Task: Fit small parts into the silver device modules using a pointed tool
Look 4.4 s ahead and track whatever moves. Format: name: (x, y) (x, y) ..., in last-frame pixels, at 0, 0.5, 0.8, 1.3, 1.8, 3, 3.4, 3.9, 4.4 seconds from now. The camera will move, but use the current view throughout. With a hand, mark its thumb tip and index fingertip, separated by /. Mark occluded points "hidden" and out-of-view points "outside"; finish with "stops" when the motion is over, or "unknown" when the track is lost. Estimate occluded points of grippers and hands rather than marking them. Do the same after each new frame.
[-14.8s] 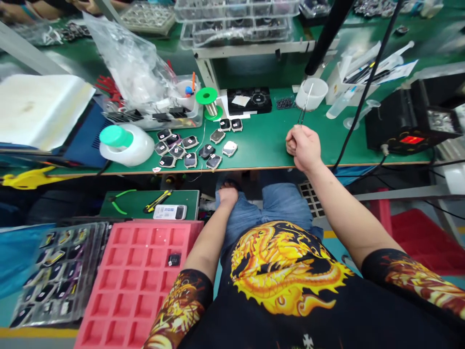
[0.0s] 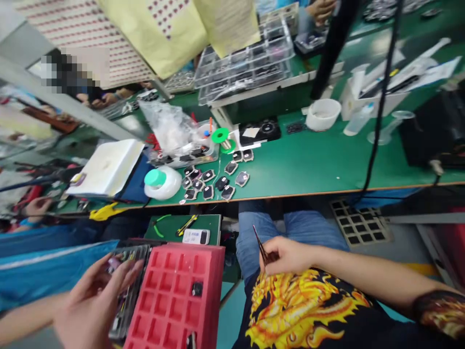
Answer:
black metal tweezers: (260, 245) (297, 128) (305, 121) (304, 131) (303, 138) (310, 126) (322, 115) (318, 117) (330, 105)
open silver device module: (113, 264) (273, 173) (292, 164) (289, 161) stops
left hand: (130, 264)/(117, 254) (279, 177)/(276, 163) (297, 172)/(296, 155) (291, 169)/(289, 161) (287, 168)/(282, 165) stops
right hand: (266, 276)/(265, 277) (287, 139)/(284, 138) (296, 128)/(293, 133) (295, 141)/(291, 142) (295, 149)/(290, 151) (293, 138)/(294, 140) (301, 119)/(301, 122) (306, 118)/(301, 119) (317, 103)/(311, 103)

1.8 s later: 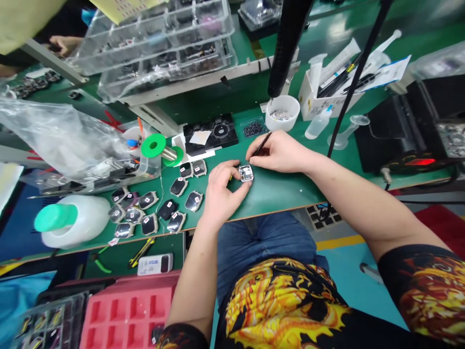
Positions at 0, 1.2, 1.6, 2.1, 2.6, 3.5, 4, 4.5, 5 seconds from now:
black metal tweezers: (260, 146) (266, 133) (278, 119) (275, 121) (286, 107) (273, 78) (267, 77) (264, 130) (262, 146)
left hand: (247, 182)/(240, 181) (248, 181)/(237, 184) (248, 181)/(237, 185) (248, 180)/(239, 184) (249, 180)/(240, 184) (249, 180)/(241, 185) (250, 179)/(242, 186) (250, 180)/(242, 185) (234, 176)/(235, 171)
right hand: (252, 160)/(247, 163) (247, 149)/(249, 150) (254, 125)/(256, 127) (261, 122)/(256, 122) (270, 104)/(263, 104) (260, 72)/(253, 72) (257, 75)/(251, 74) (252, 142)/(249, 141) (250, 163)/(246, 163)

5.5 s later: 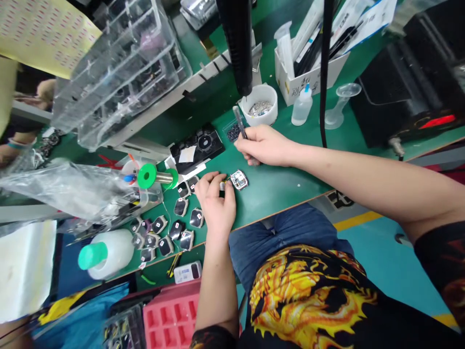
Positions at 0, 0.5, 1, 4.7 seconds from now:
black metal tweezers: (241, 127) (237, 161) hidden hidden
right hand: (234, 148)/(243, 156) (244, 159)/(251, 155) (242, 187)/(238, 176) (244, 190)/(240, 179)

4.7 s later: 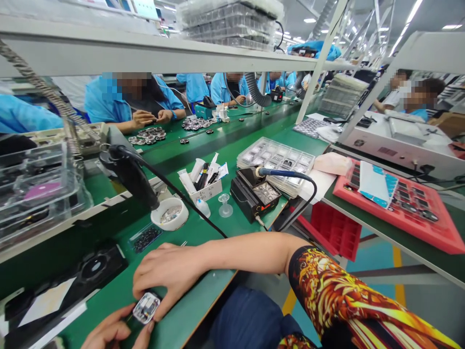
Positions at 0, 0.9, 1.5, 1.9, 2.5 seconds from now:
right hand: (148, 315)/(143, 300) (268, 194)/(271, 182) (266, 168)/(265, 169) (266, 167)/(265, 168) (263, 170)/(266, 167)

